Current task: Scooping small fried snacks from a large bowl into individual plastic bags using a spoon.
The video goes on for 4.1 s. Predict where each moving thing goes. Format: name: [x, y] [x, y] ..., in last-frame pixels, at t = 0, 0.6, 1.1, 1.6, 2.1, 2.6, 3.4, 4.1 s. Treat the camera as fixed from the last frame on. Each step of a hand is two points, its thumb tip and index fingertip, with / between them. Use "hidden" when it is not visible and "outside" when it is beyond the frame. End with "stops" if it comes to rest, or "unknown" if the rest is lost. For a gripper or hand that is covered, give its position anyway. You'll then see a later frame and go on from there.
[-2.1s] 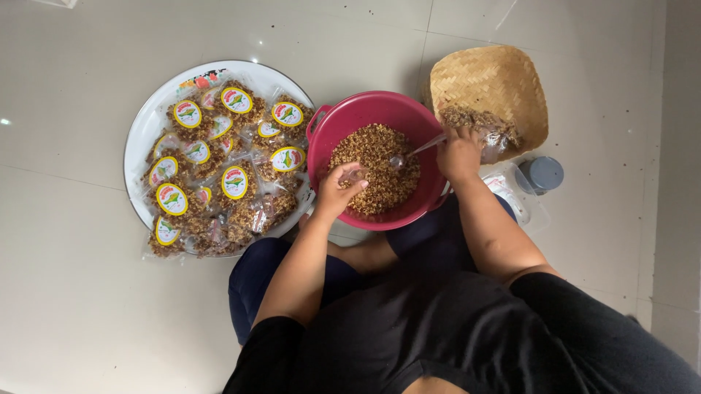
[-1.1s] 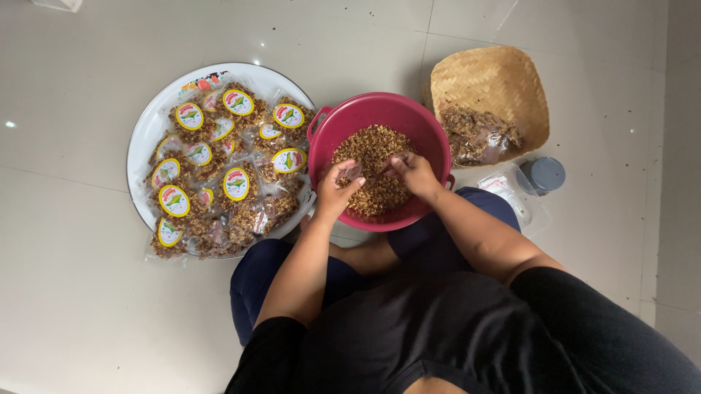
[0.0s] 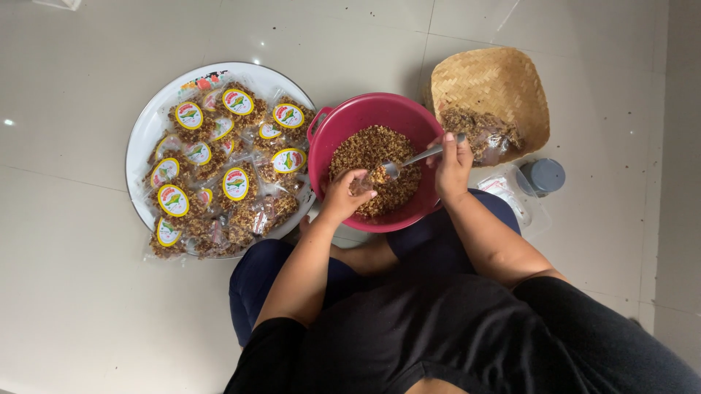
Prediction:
metal spoon: [418, 158] [411, 164] [405, 167] [382, 164] [387, 177] [418, 156] [410, 163] [407, 158]
small clear plastic bag: [360, 186] [359, 187] [361, 186] [350, 176] [348, 176] [356, 181] [359, 183] [344, 175]
left hand: [375, 196]/[365, 173] [376, 198]/[366, 173] [375, 198]/[366, 173] [363, 182]/[353, 161] [364, 182]/[354, 161] [369, 190]/[361, 168] [372, 195]/[364, 171] [360, 175]/[351, 160]
right hand: [453, 133]/[440, 143] [433, 147]/[426, 151] [432, 156]/[419, 154] [388, 163]/[387, 161] [404, 154]/[396, 163] [455, 131]/[442, 140] [440, 144]/[426, 152] [438, 157]/[422, 156]

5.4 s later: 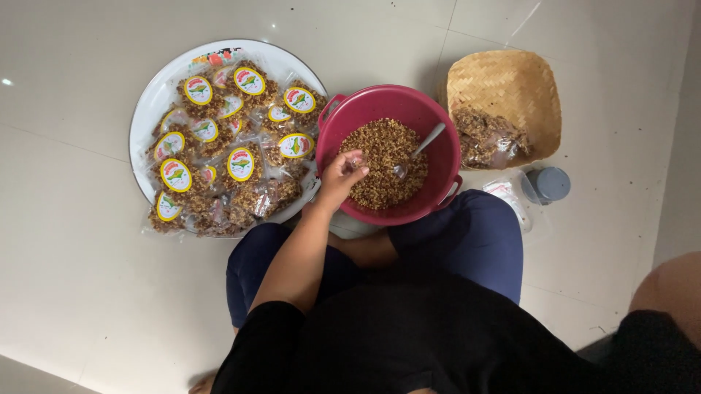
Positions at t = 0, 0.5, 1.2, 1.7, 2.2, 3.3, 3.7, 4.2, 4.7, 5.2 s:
small clear plastic bag: [353, 166] [352, 166] [358, 173] [372, 185] [380, 188] [375, 176] [374, 170] [374, 174] [376, 180] [374, 184]
left hand: [372, 171]/[363, 153] [372, 171]/[364, 154] [376, 178]/[366, 160] [386, 196]/[380, 173] [383, 189]/[378, 180] [384, 188]/[381, 180] [378, 179]/[377, 172] [372, 178]/[372, 175] stops

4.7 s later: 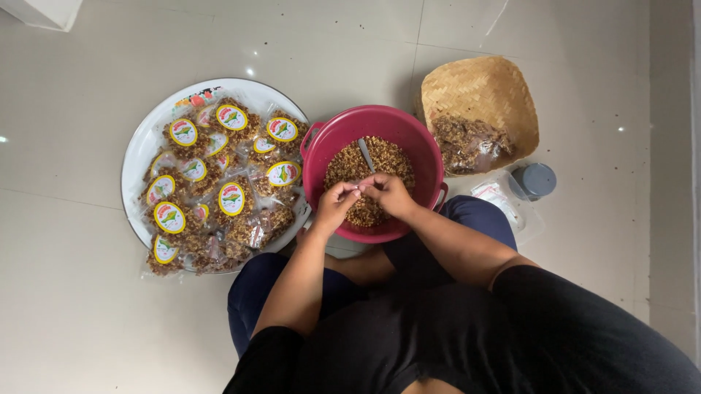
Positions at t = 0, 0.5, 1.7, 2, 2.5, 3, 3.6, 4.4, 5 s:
left hand: [359, 193]/[358, 189] [357, 192]/[356, 192] [359, 188]/[356, 189] [367, 194]/[360, 177] [366, 195]/[363, 195] [364, 197]/[364, 192] [371, 208]/[367, 206] [368, 199]/[364, 203] [362, 191]/[359, 194]
right hand: [359, 191]/[360, 187] [361, 193]/[361, 192] [360, 199]/[364, 200] [363, 198]/[365, 199] [367, 186]/[369, 200] [361, 193]/[365, 194] [362, 199]/[364, 194] [366, 191]/[370, 194] [361, 202]/[369, 205]

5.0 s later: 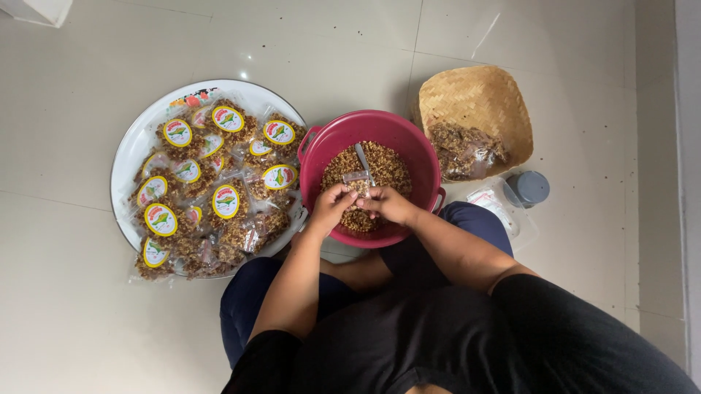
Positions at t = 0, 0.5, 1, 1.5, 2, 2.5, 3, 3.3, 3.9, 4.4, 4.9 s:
small clear plastic bag: [358, 186] [356, 185] [359, 192] [360, 192] [363, 187] [477, 150] [478, 140] [478, 140] [478, 140] hidden hidden
small clear plastic bag: hidden hidden hidden hidden hidden hidden hidden [501, 204] [505, 170] [370, 178] [365, 193]
left hand: [358, 194]/[355, 197] [360, 195]/[357, 196] [361, 193]/[359, 195] [355, 192]/[354, 190] [363, 197]/[354, 188] [363, 201]/[362, 193] [362, 202]/[363, 194] [362, 199]/[363, 193] [360, 199]/[362, 193] [347, 183]/[352, 188] [358, 197]/[360, 198]
right hand: [357, 204]/[365, 208] [360, 195]/[364, 207] [359, 191]/[363, 198] [361, 190]/[365, 196] [365, 185]/[371, 191] [464, 157]/[468, 157] [514, 163]/[519, 167] [505, 210]/[507, 204] [494, 180]/[512, 159] [371, 190]/[384, 147] [372, 195]/[373, 166]

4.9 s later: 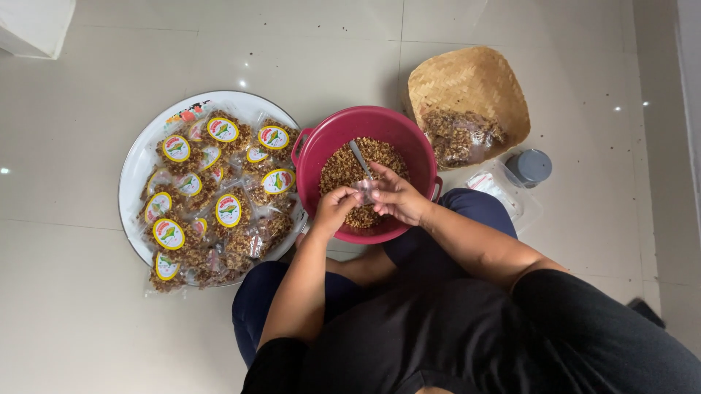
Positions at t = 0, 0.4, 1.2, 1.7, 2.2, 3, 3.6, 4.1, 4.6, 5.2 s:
small clear plastic bag: [366, 192] [360, 192] [366, 204] [362, 210] [367, 196] [358, 201] [357, 199] [360, 192] [354, 188] [346, 184]
left hand: [360, 196]/[362, 196] [365, 203]/[358, 201] [365, 212]/[358, 210] [356, 204]/[357, 204] [369, 206]/[367, 188] [371, 213]/[364, 190] [368, 210]/[362, 192] [372, 202]/[363, 182] [366, 195]/[354, 175] [361, 195]/[347, 172]
right hand: [373, 193]/[372, 163] [361, 202]/[368, 198] [371, 210]/[373, 197] [369, 219]/[367, 213] [366, 205]/[366, 203] [371, 207]/[370, 207] [375, 189]/[366, 183] [364, 181]/[355, 179] [365, 189]/[360, 178] [370, 168]/[369, 163]

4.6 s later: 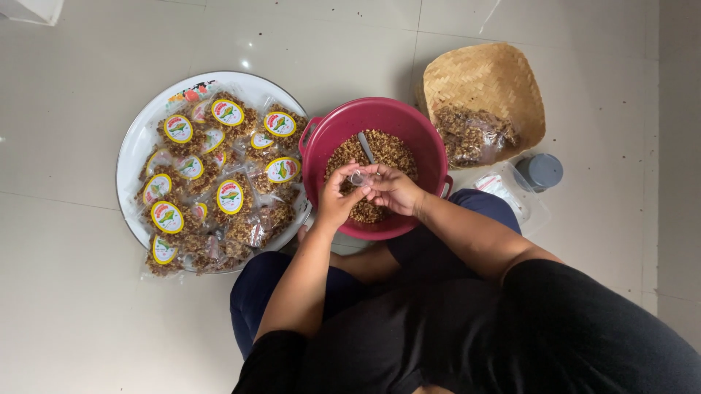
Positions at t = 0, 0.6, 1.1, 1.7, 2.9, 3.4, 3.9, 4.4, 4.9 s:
metal spoon: [370, 154] [370, 154] [362, 143] [368, 161] [418, 154] [413, 156] [412, 157] [400, 167] [396, 177]
right hand: [368, 182]/[364, 170] [374, 161]/[373, 156] [371, 154]/[372, 144] [368, 148]/[367, 151] [435, 141]/[434, 139] [425, 143]/[424, 141] [423, 146]/[423, 143] [405, 160]/[408, 156] [390, 173]/[395, 179]

